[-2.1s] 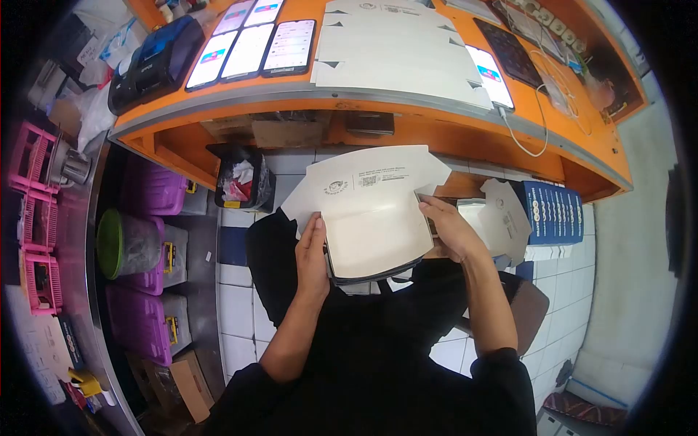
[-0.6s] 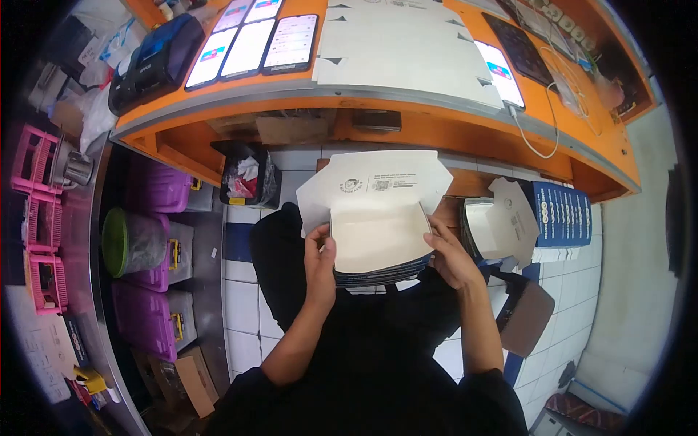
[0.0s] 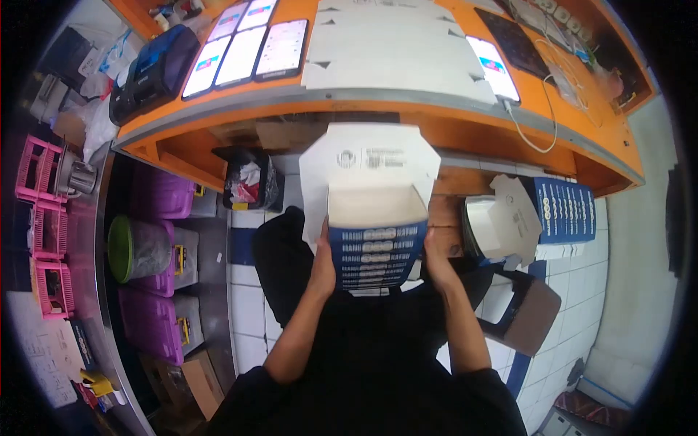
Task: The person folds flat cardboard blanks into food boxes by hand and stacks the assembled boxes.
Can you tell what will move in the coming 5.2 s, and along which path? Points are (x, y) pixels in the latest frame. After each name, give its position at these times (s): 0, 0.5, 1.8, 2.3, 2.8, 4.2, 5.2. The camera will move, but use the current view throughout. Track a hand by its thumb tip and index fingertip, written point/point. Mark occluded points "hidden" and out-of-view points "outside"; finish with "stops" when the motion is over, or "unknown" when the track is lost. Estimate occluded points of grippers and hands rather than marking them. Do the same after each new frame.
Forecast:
left hand: (316, 237)/(332, 218) (355, 208)/(345, 207) (353, 275)/(337, 243) (352, 284)/(343, 238) (335, 234)/(329, 225) (340, 170)/(354, 173) (339, 168)/(352, 168)
right hand: (431, 228)/(411, 224) (396, 207)/(409, 208) (401, 253)/(409, 240) (400, 255)/(409, 239) (408, 238)/(406, 227) (424, 174)/(403, 170) (418, 172)/(409, 167)

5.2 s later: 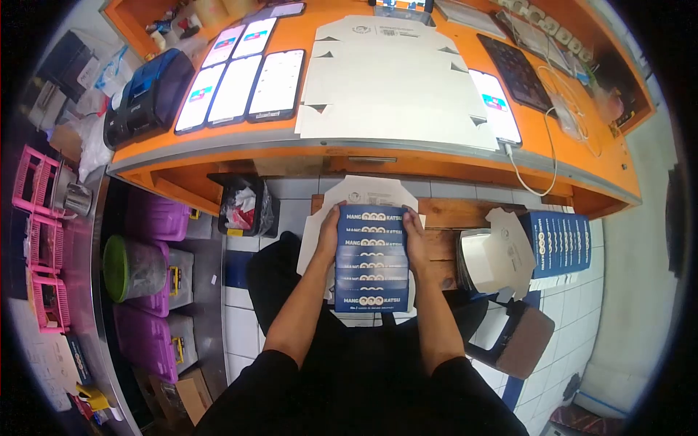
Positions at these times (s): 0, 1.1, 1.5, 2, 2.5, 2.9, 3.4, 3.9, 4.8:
stack of nested blue food boxes: (372, 253) (372, 257) (372, 261) (367, 289) (373, 266) (375, 262) (370, 278) stops
folded blue and orange food box: (495, 256) (495, 256) (495, 256) (495, 256) (495, 256) (496, 253) (531, 289) (449, 362) (382, 261)
left hand: (334, 205)/(347, 204) (340, 258)/(339, 256) (341, 265)/(343, 265) (304, 280)/(328, 271) (319, 266)/(327, 263) (319, 266)/(323, 263) (292, 302)/(298, 290) (410, 352)/(386, 295) (334, 248)/(330, 241)
right hand: (414, 211)/(405, 205) (397, 270)/(404, 263) (392, 279)/(398, 267) (389, 321)/(404, 288) (400, 308)/(404, 279) (466, 284)/(474, 273) (489, 309)/(493, 298) (467, 350)/(493, 345) (440, 269)/(433, 251)

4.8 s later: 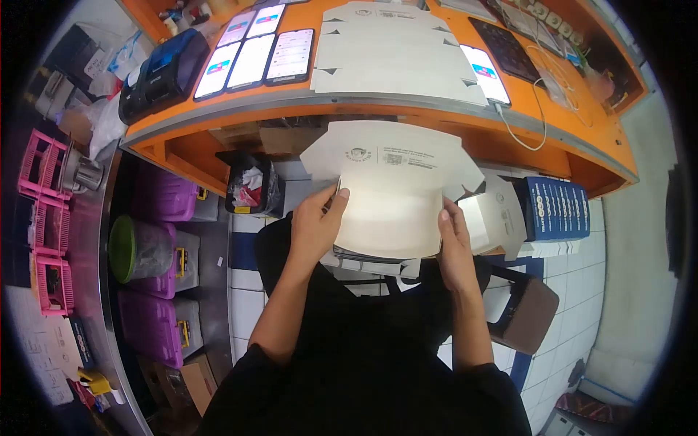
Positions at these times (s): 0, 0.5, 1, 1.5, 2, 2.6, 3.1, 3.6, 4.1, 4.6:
stack of nested blue food boxes: (373, 257) hidden hidden hidden hidden (337, 230) (336, 228) (383, 218) (383, 218) (366, 228)
folded blue and orange food box: (389, 207) (384, 212) (379, 216) (379, 219) (382, 219) (383, 218) (387, 216) (386, 213) (386, 213) hidden
folded blue and orange food box: (491, 220) (491, 220) (491, 220) (491, 220) (491, 220) (491, 220) (491, 220) (511, 229) (437, 257) (385, 213)
left hand: (345, 192)/(341, 190) (324, 201)/(340, 194) (325, 207)/(332, 197) (320, 210)/(330, 201) (329, 212)/(333, 202) (357, 231)/(334, 202) (357, 233)/(336, 207) (349, 247)/(339, 231) (377, 246)/(370, 211) (338, 206)/(337, 197)
right hand: (444, 209)/(437, 198) (429, 211)/(428, 202) (427, 217)/(427, 198) (426, 214)/(425, 197) (428, 202)/(421, 201) (421, 209)/(426, 203) (441, 217)/(440, 210) (470, 267)/(473, 257) (495, 289)/(507, 262) (445, 194)/(436, 187)

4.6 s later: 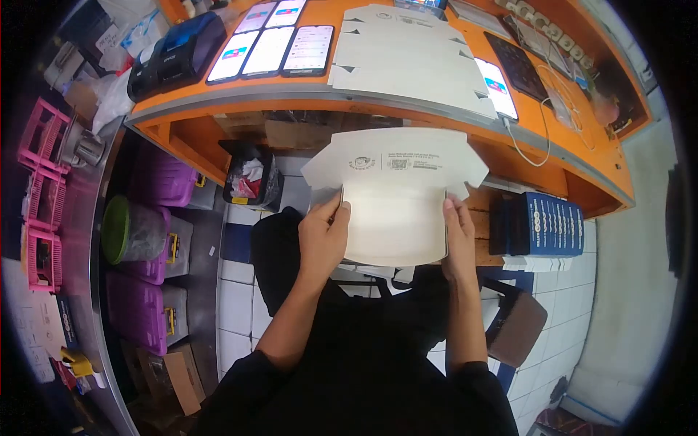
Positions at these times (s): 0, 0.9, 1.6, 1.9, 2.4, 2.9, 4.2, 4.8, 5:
stack of nested blue food boxes: (371, 227) (343, 240) (383, 229) (375, 229) (377, 234) (379, 231) (375, 228) (379, 221) (378, 220)
folded blue and orange food box: (394, 213) (388, 215) (390, 215) (377, 217) (378, 189) hidden hidden hidden hidden
left hand: (344, 202)/(343, 193) (339, 201)/(344, 193) (328, 215)/(335, 213) (327, 221)/(333, 217) (320, 213)/(339, 219) (337, 191)/(333, 203) (353, 262)/(340, 263) (355, 258)/(344, 256) (352, 255)/(343, 253)
right hand: (450, 200)/(441, 193) (434, 205)/(430, 207) (435, 216)/(417, 216) (430, 208)/(406, 209) (441, 222)/(417, 221) (403, 202)/(414, 201) (408, 269)/(403, 265) stops

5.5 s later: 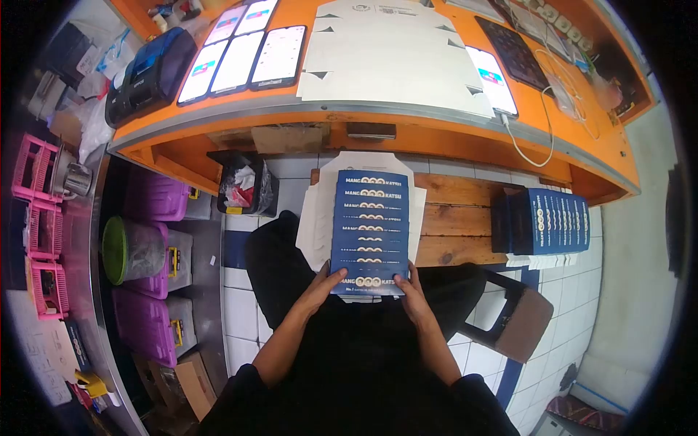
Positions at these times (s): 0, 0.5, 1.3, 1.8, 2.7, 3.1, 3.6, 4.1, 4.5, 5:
stack of nested blue food boxes: (370, 228) (365, 232) (417, 260) (408, 276) (403, 280) (401, 280) (404, 279) (403, 279) (527, 293) (576, 216)
left hand: (346, 270)/(341, 258) (331, 268)/(334, 257) (350, 287)/(353, 265) (357, 305)/(353, 285) (363, 285)/(349, 287) (366, 272)/(349, 278) (375, 251)/(357, 258) (377, 216)/(364, 226) (327, 235)/(332, 240) (341, 257)/(341, 253)
right hand: (396, 276)/(404, 261) (429, 251)/(422, 251) (449, 254)/(437, 249) (449, 257)/(440, 253) (449, 255)/(441, 249) (448, 253)/(440, 246) (448, 252)/(439, 248) (446, 251)/(440, 243) (550, 306)/(544, 290) (578, 256)/(572, 249)

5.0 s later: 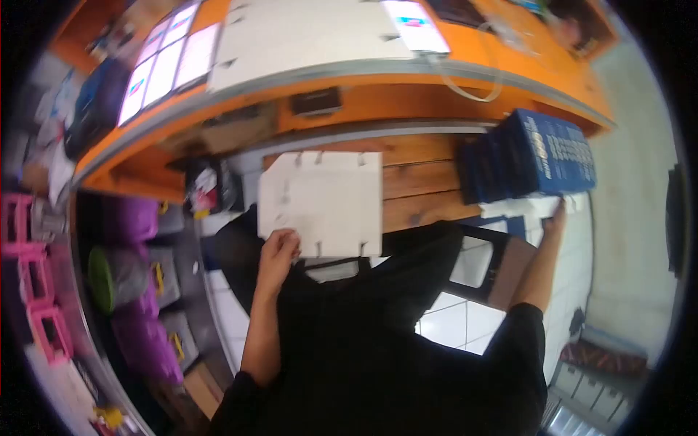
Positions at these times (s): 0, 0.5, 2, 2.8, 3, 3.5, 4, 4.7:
cardboard food box blank: (323, 204) (323, 204) (326, 200) (315, 198) (324, 202) (336, 207) (353, 233) (357, 227)
left hand: (293, 235)/(295, 232) (265, 212)/(249, 210) (270, 207)/(261, 204) (303, 251)/(300, 241) (298, 220)/(287, 202) (303, 237)/(304, 227) (331, 282)/(335, 261) (326, 258)/(319, 224)
right hand: (560, 196)/(551, 191) (427, 216)/(433, 209) (356, 233)/(379, 205) (345, 220)/(349, 223) (342, 226)/(340, 219) (330, 244)/(327, 240) (356, 208)/(349, 198) (328, 234)/(319, 227)

